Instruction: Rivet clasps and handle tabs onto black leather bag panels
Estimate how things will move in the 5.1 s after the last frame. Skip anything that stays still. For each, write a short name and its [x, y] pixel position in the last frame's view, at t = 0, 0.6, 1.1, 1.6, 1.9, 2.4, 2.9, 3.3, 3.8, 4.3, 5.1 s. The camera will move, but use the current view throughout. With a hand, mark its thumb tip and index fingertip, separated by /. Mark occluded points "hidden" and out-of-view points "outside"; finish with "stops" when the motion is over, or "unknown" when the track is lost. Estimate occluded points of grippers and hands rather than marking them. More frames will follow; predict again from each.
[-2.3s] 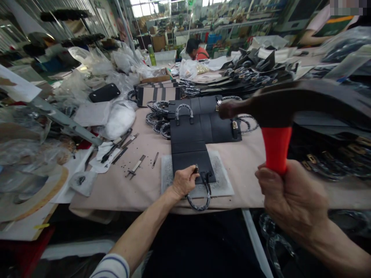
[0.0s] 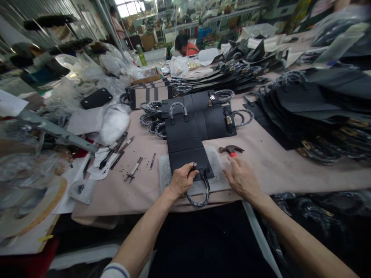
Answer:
red-handled claw hammer: [239, 167] [243, 174] [243, 174] [243, 174] [243, 174] [243, 174] [243, 174] [243, 174] [243, 174] [246, 177] [248, 172]
flat dark metal punch: [194, 167] [152, 157] [146, 170] [140, 182] stops
thin metal rod punch: [152, 161] [152, 161] [152, 161] [160, 162] [165, 162] [183, 163] [186, 164] [189, 164] [190, 167] [191, 168] [191, 170]
left hand: [195, 171]/[197, 167] [160, 157]/[159, 161] [143, 174]/[143, 173] [155, 162]/[154, 161] [167, 156]/[163, 156] [188, 159]/[183, 161] [189, 161]/[187, 162] [191, 167]/[193, 168] [192, 168]/[194, 170] stops
right hand: [225, 169]/[226, 159] [198, 180]/[196, 168] [198, 179]/[196, 169] [197, 179]/[196, 169] [197, 180]/[196, 168] [198, 180]/[196, 168] [198, 180]/[197, 168] [198, 179]/[197, 168] [215, 172]/[212, 164] [238, 176]/[240, 176] [233, 177]/[237, 184]

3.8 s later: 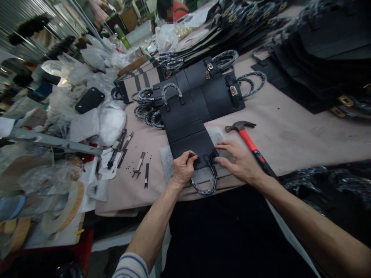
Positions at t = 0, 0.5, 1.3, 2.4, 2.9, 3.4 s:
red-handled claw hammer: [255, 152] [258, 157] [256, 156] hidden hidden [264, 140]
right hand: [219, 157]/[216, 148] [248, 157]/[251, 156] [237, 165]/[244, 171] unknown

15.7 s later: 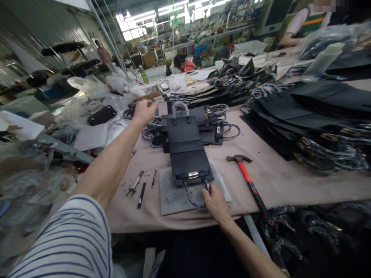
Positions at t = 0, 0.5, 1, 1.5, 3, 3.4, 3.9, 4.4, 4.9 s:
black leather bag panel with gold clasp: [186, 148] [191, 159] [191, 163] stops
two-pronged steel punch: [136, 184] [136, 184] [136, 184] [136, 184] [151, 187] [165, 190] [168, 194] [169, 195] [171, 199]
left hand: [155, 103]/[153, 109] [170, 199]/[162, 188] [168, 196]/[164, 186] [168, 201]/[164, 190] [158, 190]/[154, 187] [173, 192]/[171, 188] [176, 196]/[174, 192] [178, 195]/[176, 192] [180, 197]/[178, 194]
right hand: [205, 188]/[205, 192] [214, 204]/[213, 197] [212, 214]/[213, 202] [211, 212]/[215, 203] [188, 208]/[184, 203] stops

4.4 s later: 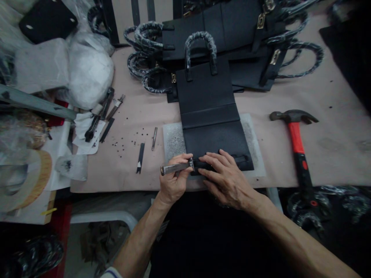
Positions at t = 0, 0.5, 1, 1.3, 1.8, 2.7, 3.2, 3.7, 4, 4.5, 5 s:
red-handled claw hammer: [300, 154] [300, 154] [300, 154] [300, 154] [300, 154] [300, 158] outside [354, 274] hidden [309, 163] [321, 176]
two-pronged steel punch: [177, 167] [180, 171] [181, 174] [181, 175] [187, 168] [195, 164] [199, 160] [199, 162] stops
left hand: [191, 167]/[188, 163] [194, 169]/[192, 166] [193, 170]/[193, 169] [192, 170]/[193, 169] [197, 168]/[199, 167] [199, 169]/[202, 166] [198, 167]/[204, 164] [199, 168]/[204, 165] [198, 167]/[204, 162] [199, 167]/[203, 162] [201, 168]/[203, 164]
right hand: [206, 181]/[198, 173] [207, 182]/[198, 173] [210, 179]/[203, 171] [212, 176]/[206, 172] [212, 175]/[206, 171] [292, 150]/[296, 154] outside/[355, 223] unknown

